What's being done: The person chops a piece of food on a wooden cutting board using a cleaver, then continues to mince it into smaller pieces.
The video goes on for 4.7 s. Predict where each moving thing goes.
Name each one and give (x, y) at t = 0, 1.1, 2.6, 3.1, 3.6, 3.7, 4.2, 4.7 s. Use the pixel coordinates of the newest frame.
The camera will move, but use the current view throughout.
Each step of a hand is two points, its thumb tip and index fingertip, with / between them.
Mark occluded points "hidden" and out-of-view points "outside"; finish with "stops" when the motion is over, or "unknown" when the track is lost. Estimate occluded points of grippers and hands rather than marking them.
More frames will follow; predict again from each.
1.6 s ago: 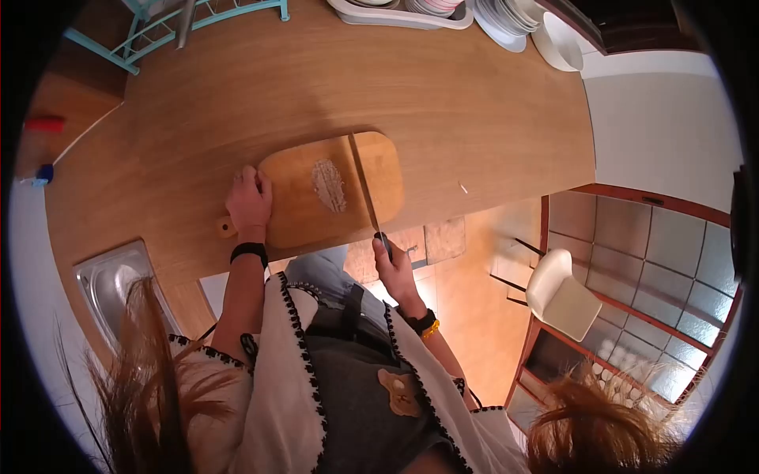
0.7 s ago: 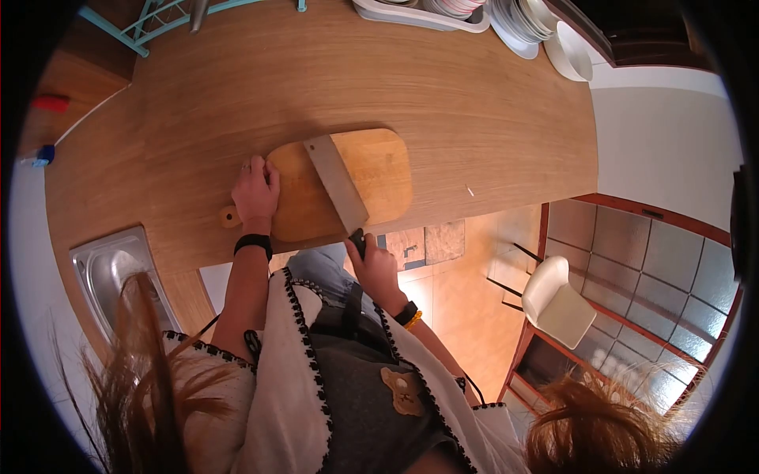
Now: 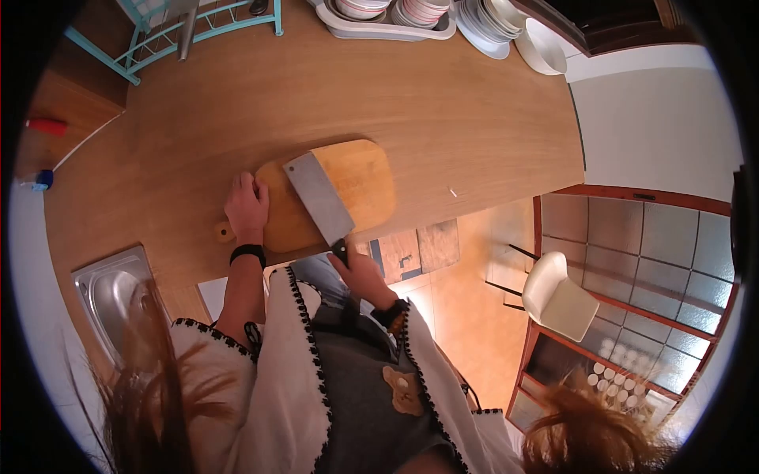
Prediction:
steel cleaver with black handle: (321, 201) (330, 204) (333, 170) (359, 215) (341, 194) (344, 199) (362, 166) (356, 190)
pale minced food: (321, 194) (321, 194) (321, 194) (321, 194) (310, 182) stops
right hand: (330, 256)/(345, 252) (334, 256)/(353, 256) (371, 166)/(385, 153) (391, 202)/(420, 191) (376, 187)/(404, 175) (377, 188)/(406, 176) (370, 218)/(377, 230) (358, 240)/(368, 247)

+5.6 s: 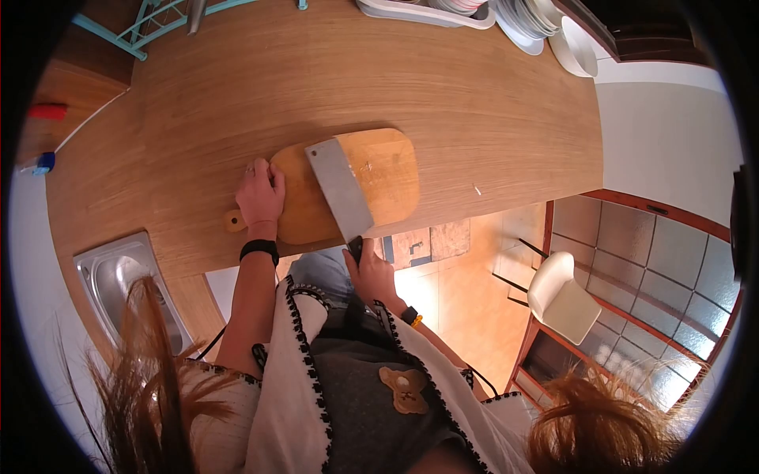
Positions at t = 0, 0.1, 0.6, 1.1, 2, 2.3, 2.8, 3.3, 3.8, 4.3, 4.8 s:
steel cleaver with black handle: (342, 193) (331, 197) (337, 196) (360, 197) (349, 195) (419, 193) (347, 196) (372, 165) (379, 159) (348, 153) (303, 192)
right hand: (345, 253)/(363, 243) (336, 257)/(355, 248) (342, 256)/(359, 249) (364, 255)/(366, 266) (359, 248)/(360, 256) (411, 235)/(405, 256) (352, 242)/(353, 249) (377, 219)/(379, 230) (405, 204)/(409, 198) (379, 182)/(398, 192) (315, 245)/(321, 251)

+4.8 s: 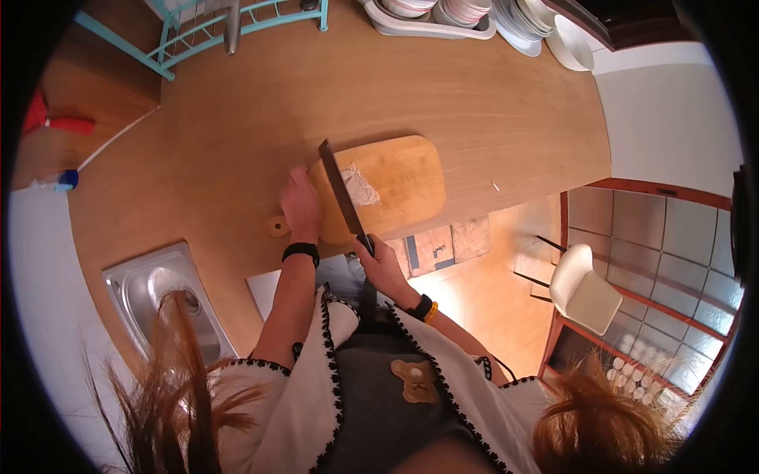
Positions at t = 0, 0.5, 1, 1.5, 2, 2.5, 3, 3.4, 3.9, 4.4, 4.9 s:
steel cleaver with black handle: (343, 196) (361, 195) (371, 190) (331, 202) (395, 193) (418, 173) (396, 175) (410, 172) (433, 198) (405, 188) (387, 191)
pale minced food: (361, 187) (374, 193) (386, 184) (384, 186) (384, 186) (384, 186) (385, 194) (384, 195) stops
left hand: (307, 176)/(303, 172) (306, 174)/(302, 178) (293, 182)/(291, 183) (293, 189)/(290, 200) (314, 180)/(308, 187) (334, 187)/(325, 194) (330, 187)/(322, 194) (330, 186)/(323, 194) (341, 188)/(332, 194) stops
right hand: (357, 242)/(362, 248) (370, 239)/(374, 242) (381, 241)/(387, 245) (345, 246)/(352, 243) (395, 246)/(395, 252) (454, 198)/(464, 201) (441, 180)/(449, 175) (450, 194)/(457, 192) (425, 238)/(420, 249) (400, 233)/(404, 243) (401, 236)/(402, 250)

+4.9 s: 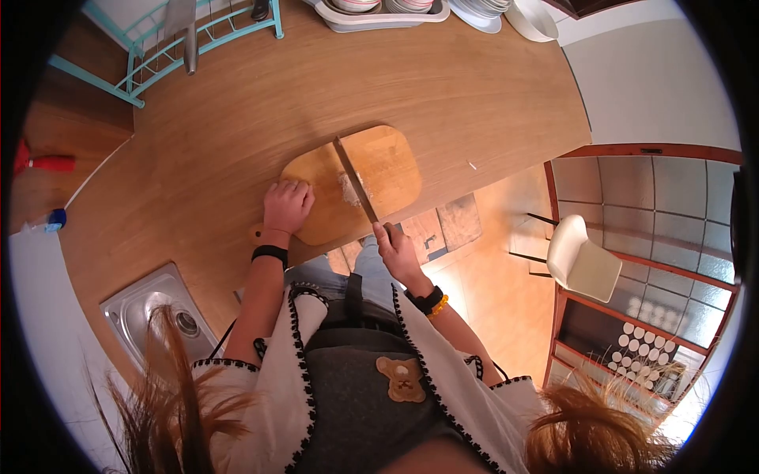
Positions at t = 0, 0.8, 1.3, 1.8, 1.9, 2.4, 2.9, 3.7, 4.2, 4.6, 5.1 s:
steel cleaver with black handle: (356, 184) (364, 183) (399, 178) (357, 182) (365, 180) (345, 189) (370, 163) (372, 168) (369, 209) (373, 193) (400, 196)
right hand: (375, 227)/(380, 240) (381, 226)/(384, 239) (404, 220)/(396, 238) (371, 224)/(374, 239) (374, 223)/(374, 239) (357, 229)/(361, 244) (403, 199)/(408, 198) (408, 170)/(426, 164) (404, 203)/(423, 194) (407, 193)/(430, 191) (403, 226)/(401, 249)

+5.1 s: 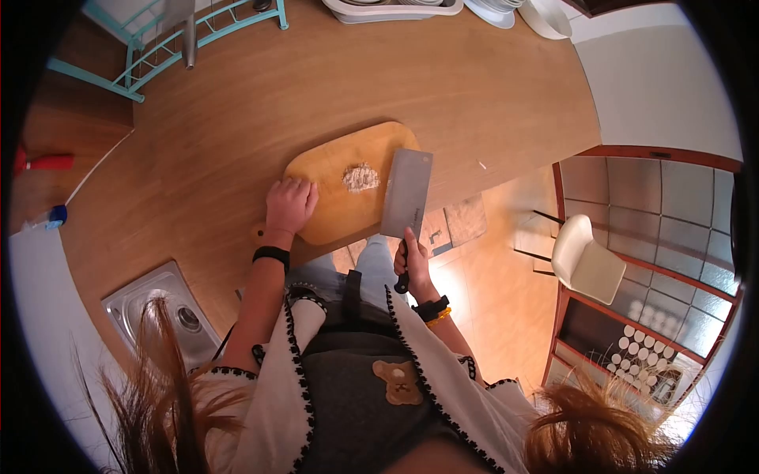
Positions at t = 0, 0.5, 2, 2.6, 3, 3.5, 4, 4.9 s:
steel cleaver with black handle: (407, 196) (398, 193) (350, 190) (393, 178) (388, 178) (357, 170) (358, 166) (359, 183)
left hand: (313, 184)/(304, 195) (314, 183)/(304, 193) (312, 184)/(302, 192) (312, 185)/(303, 195) (313, 184)/(305, 194) (312, 184)/(304, 193) (316, 181)/(307, 189) (350, 188)/(334, 165)
right hand: (409, 227)/(407, 250) (402, 226)/(402, 246) (354, 251)/(366, 243) (408, 217)/(403, 240) (404, 223)/(401, 244) (378, 209)/(389, 224) (383, 208)/(397, 216) (391, 201)/(400, 203)

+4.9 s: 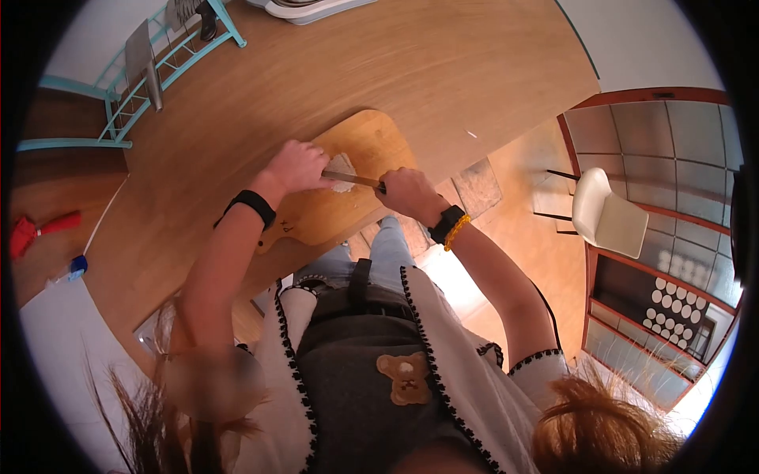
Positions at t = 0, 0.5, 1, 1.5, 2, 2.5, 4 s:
steel cleaver with black handle: (343, 178) (344, 177) (342, 171) (343, 162) (346, 153) (345, 168) (323, 192)
left hand: (335, 184)/(315, 165) (333, 183)/(314, 163) (335, 179)/(314, 161) (342, 169)/(310, 159) (340, 160)/(307, 155) (341, 175)/(312, 160) (305, 196)/(306, 162)
right hand: (378, 189)/(388, 190) (385, 189)/(391, 192) (388, 181)/(392, 183) (391, 167)/(394, 168) (393, 153)/(394, 153) (393, 179)/(402, 179) (352, 233)/(365, 231)

